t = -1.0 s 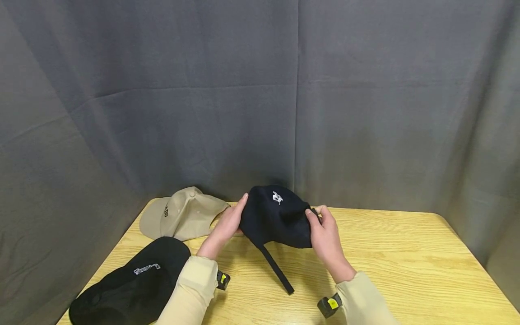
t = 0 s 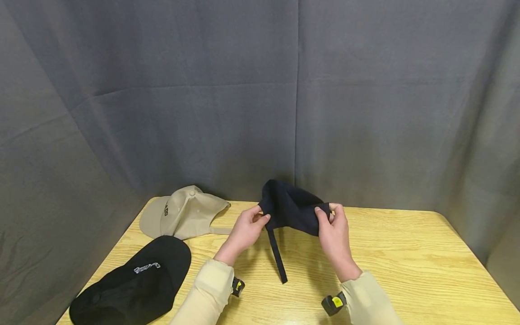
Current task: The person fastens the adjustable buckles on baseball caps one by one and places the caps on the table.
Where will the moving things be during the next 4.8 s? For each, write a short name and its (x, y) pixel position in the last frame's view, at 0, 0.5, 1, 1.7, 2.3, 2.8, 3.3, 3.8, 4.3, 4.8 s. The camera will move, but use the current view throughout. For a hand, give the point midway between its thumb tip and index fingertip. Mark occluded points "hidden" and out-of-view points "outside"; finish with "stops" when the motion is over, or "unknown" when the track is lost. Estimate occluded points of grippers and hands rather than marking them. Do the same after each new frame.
navy baseball cap with white R logo: (291, 208) (286, 200) (280, 204) (278, 199) (277, 194) (278, 193) (280, 191) (282, 192) (280, 202) (277, 196)
right hand: (318, 206) (314, 208) (309, 212) (309, 214) (304, 218) (306, 216) (308, 212) stops

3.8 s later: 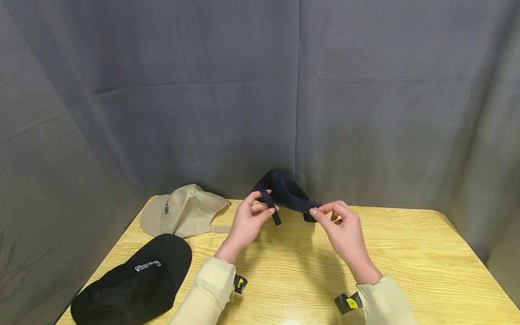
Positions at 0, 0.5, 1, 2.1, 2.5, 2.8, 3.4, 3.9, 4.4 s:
navy baseball cap with white R logo: (282, 190) (281, 201) (278, 194) (275, 188) (274, 188) (273, 189) (271, 193) stops
left hand: (274, 199) (273, 204) (278, 202) (284, 204) (284, 204) (284, 205) stops
right hand: (312, 209) (311, 209) (308, 210) (299, 213) stops

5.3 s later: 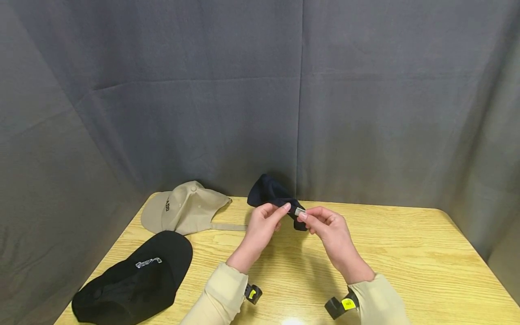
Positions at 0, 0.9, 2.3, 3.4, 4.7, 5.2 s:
left hand: (286, 210) (288, 210) (290, 211) (292, 212) (262, 193) (257, 194)

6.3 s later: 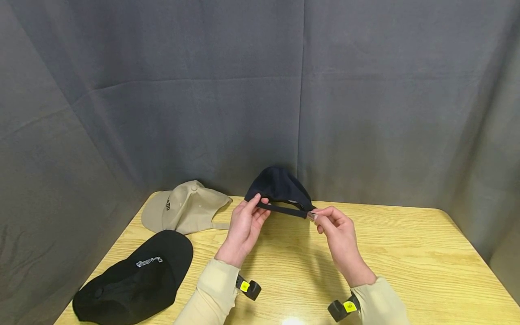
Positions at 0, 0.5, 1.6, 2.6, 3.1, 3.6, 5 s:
right hand: (313, 214) (315, 215) (318, 214) (292, 217) (296, 211) (306, 209) (316, 211)

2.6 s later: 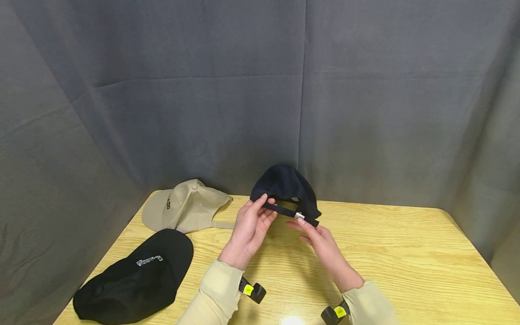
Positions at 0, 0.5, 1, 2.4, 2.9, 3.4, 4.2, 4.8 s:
navy baseball cap with white R logo: (284, 188) (283, 187) (284, 186) (286, 190) (287, 191) (290, 193) (294, 203) (304, 207)
left hand: (266, 194) (267, 195) (264, 191) (263, 195) (264, 195) (267, 197) (267, 195) (276, 199)
right hand: (293, 216) (297, 211) (307, 209) (316, 211) (317, 210) (317, 209) (327, 202) (342, 198)

